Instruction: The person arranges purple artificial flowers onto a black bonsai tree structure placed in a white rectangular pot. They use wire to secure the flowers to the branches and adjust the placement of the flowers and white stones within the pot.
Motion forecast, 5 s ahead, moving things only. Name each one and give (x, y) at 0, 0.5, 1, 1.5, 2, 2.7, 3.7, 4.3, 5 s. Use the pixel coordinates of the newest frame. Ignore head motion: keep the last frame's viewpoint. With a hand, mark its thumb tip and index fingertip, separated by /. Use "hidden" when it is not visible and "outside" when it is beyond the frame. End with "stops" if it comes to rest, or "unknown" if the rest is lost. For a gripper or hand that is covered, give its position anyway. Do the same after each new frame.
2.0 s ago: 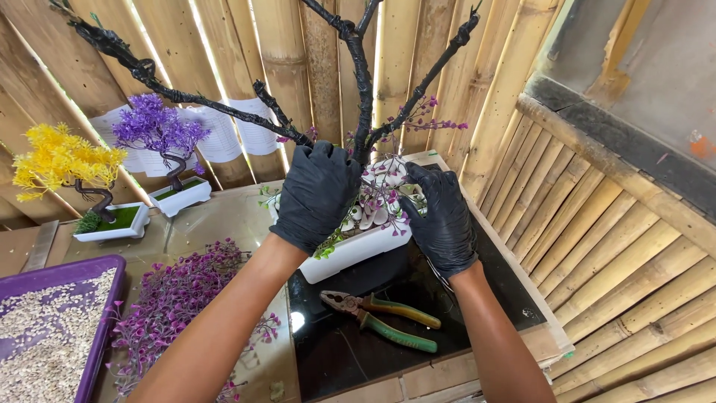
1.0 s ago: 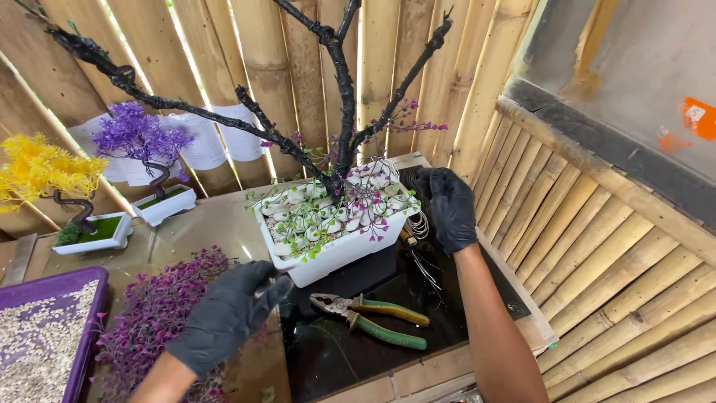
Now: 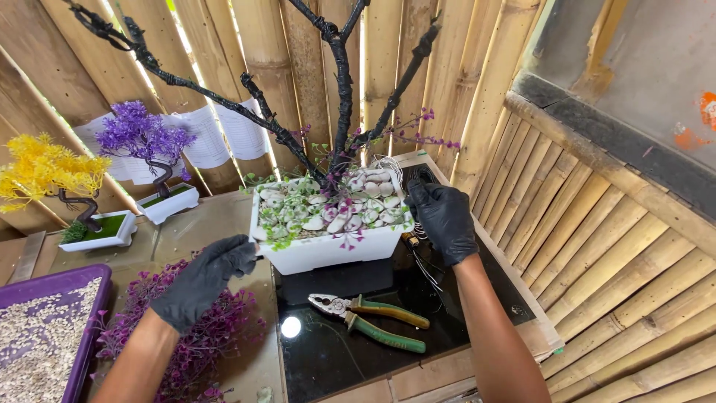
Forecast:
purple artificial flower sprig: hidden hidden hidden hidden hidden (155, 290) (376, 289) (378, 334) (325, 169)
left hand: (249, 247)/(259, 251) (226, 239)/(243, 239) (263, 264)/(261, 284) (265, 291)/(258, 275) (219, 328)/(222, 317) (153, 296)/(161, 292) (282, 336)/(294, 314) (307, 316)/(315, 303) (293, 176)/(287, 168)
right hand: (409, 184)/(407, 199) (401, 188)/(404, 204) (411, 181)/(407, 193) (414, 179)/(400, 189) (411, 181)/(406, 182) (418, 266)/(415, 267) (314, 315)/(315, 300) (325, 317)/(325, 305) (296, 174)/(297, 157)

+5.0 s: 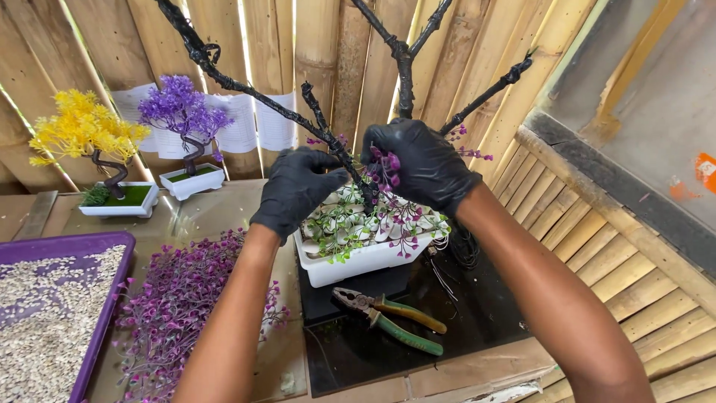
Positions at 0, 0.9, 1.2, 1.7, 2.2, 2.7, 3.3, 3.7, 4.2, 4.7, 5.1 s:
purple artificial flower sprig: (385, 170) (372, 179) (373, 181) (376, 198) (371, 200) (371, 169) (379, 164) (393, 149) (373, 175) (375, 200) (380, 200)
left hand: (350, 172)/(342, 164) (354, 174)/(351, 170) (353, 174)/(351, 170) (352, 174)/(351, 170) (352, 174)/(350, 172) (336, 167)/(331, 178) (372, 181)/(360, 175) (361, 174)/(360, 179) (359, 184)/(364, 179) (357, 182)/(356, 186) (359, 187)/(349, 186)
right hand: (363, 170)/(365, 155) (355, 175)/(358, 142) (362, 184)/(364, 144) (375, 188)/(364, 155) (376, 180)/(368, 165) (391, 160)/(368, 150) (401, 137)/(368, 135) (434, 162)/(415, 150) (496, 200)/(493, 184) (490, 216)/(492, 202) (469, 220)/(473, 205)

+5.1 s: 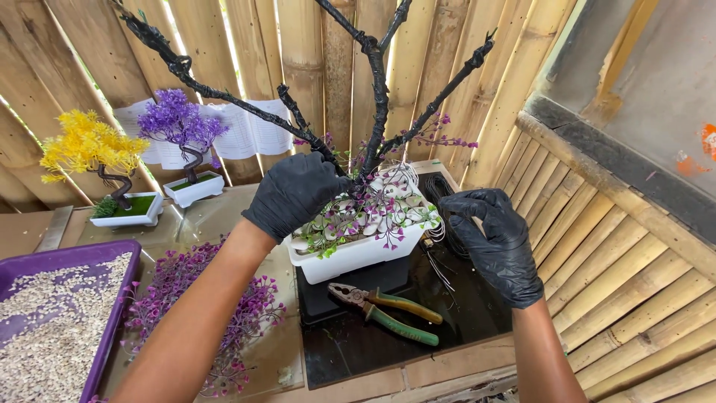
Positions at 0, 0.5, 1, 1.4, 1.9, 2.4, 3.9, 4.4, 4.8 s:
purple artificial flower sprig: (365, 195) (360, 176) (337, 181) (335, 181) (342, 161) stops
purple artificial flower sprig: hidden hidden hidden hidden hidden hidden hidden (247, 345) (247, 319)
left hand: (342, 183)/(333, 183) (352, 184)/(353, 167) (342, 179)/(344, 160) (329, 193)/(329, 174) (291, 219)/(290, 183) (255, 330)/(251, 293) (298, 266)/(284, 220) (237, 345)/(236, 300) (227, 349)/(225, 304)
right hand: (445, 208)/(449, 193) (445, 205)/(444, 190) (424, 200)/(406, 172) (445, 217)/(447, 186) (451, 242)/(455, 215) (291, 383)/(282, 356) (243, 379)/(235, 351) (254, 340)/(249, 334) (277, 303)/(272, 305)

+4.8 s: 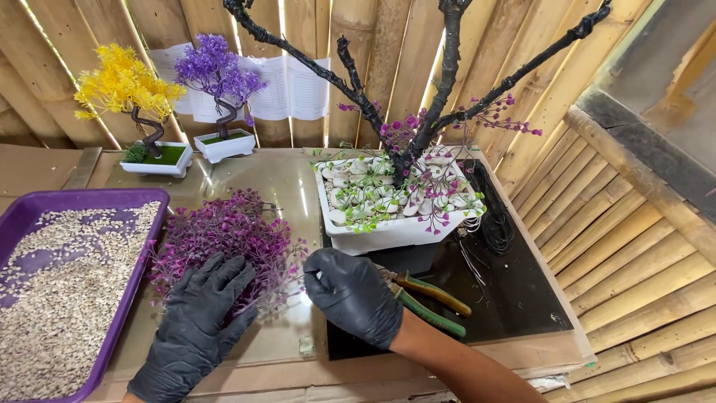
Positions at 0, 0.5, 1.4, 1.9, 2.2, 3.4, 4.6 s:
black bonsai tree in white rectangular pot: (396, 195) (396, 195) (396, 195) (396, 193) (393, 195) (383, 185) (411, 177)
purple artificial flower sprig: (282, 285) (322, 257) (377, 304) (391, 308) (389, 299) (340, 213) (326, 120)
left hand: (252, 312)/(253, 266) (258, 314)/(253, 265) (322, 290)/(343, 277) (346, 292)/(347, 293) (346, 287)/(352, 282) (317, 225)/(330, 209) (311, 116)/(313, 91)
right hand: (313, 274)/(309, 275) (356, 263)/(356, 261) (513, 234)/(506, 224) (471, 169)/(459, 160) (460, 172)/(454, 156) (443, 219)/(455, 202) (496, 128)/(464, 110)

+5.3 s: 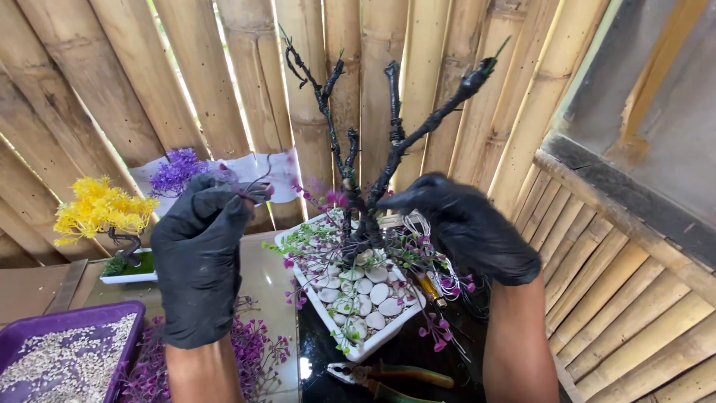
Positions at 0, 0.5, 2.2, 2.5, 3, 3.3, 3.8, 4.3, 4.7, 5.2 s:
purple artificial flower sprig: (268, 185) (287, 194) (274, 267) (293, 272) (301, 270) (297, 268) (301, 263) (303, 266) (297, 268) (287, 261)
left hand: (246, 197)/(240, 202) (251, 204)/(244, 198) (313, 216)/(334, 215) (326, 229)/(341, 226) (325, 231)/(344, 227) (338, 228)/(347, 232) (348, 237)/(348, 232) (351, 237)/(355, 227) (353, 239)/(353, 222) (318, 233)/(321, 194)
right hand: (413, 217)/(386, 203) (466, 191)/(461, 181) (429, 234)/(430, 218) (411, 235)/(412, 214) (385, 247)/(376, 224) (379, 247)/(373, 225) (370, 246)/(367, 228) stops

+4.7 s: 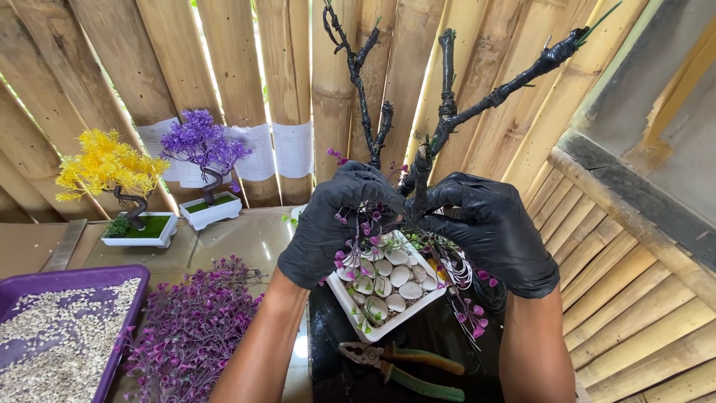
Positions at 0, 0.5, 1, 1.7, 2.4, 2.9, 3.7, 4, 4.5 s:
purple artificial flower sprig: (360, 240) (353, 231) (335, 212) stops
left hand: (398, 216)/(402, 199) (363, 207)/(370, 165) (256, 171)/(276, 143) (386, 191)/(406, 177) (401, 194)/(416, 188) (404, 203)/(409, 181) (252, 308)/(257, 271) (252, 344)/(250, 363) (258, 314)/(246, 318)
right hand: (412, 220)/(413, 210) (415, 220)/(414, 205) (430, 220)/(425, 200) (417, 223)/(415, 207) (415, 221)/(416, 208) (415, 222)/(415, 209) (502, 191)/(507, 187) (564, 211)/(552, 205) (614, 262)/(610, 253)

